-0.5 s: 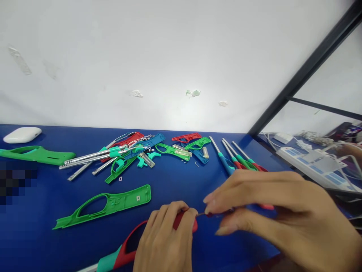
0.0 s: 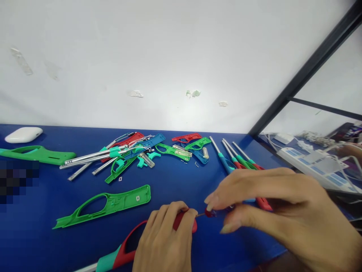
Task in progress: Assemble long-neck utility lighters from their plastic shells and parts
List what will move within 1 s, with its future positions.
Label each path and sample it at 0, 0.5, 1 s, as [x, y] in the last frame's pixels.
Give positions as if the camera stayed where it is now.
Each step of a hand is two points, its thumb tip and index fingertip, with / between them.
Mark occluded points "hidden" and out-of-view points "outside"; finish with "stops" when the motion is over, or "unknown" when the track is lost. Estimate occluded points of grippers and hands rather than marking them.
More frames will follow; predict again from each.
small dark red screwdriver: [213, 212] [209, 217] [218, 198]
left hand: [180, 224]/[193, 211] [181, 223]/[193, 208] [188, 223]/[189, 192]
right hand: [210, 221]/[214, 224] [235, 243]/[219, 243] [202, 193]/[229, 203]

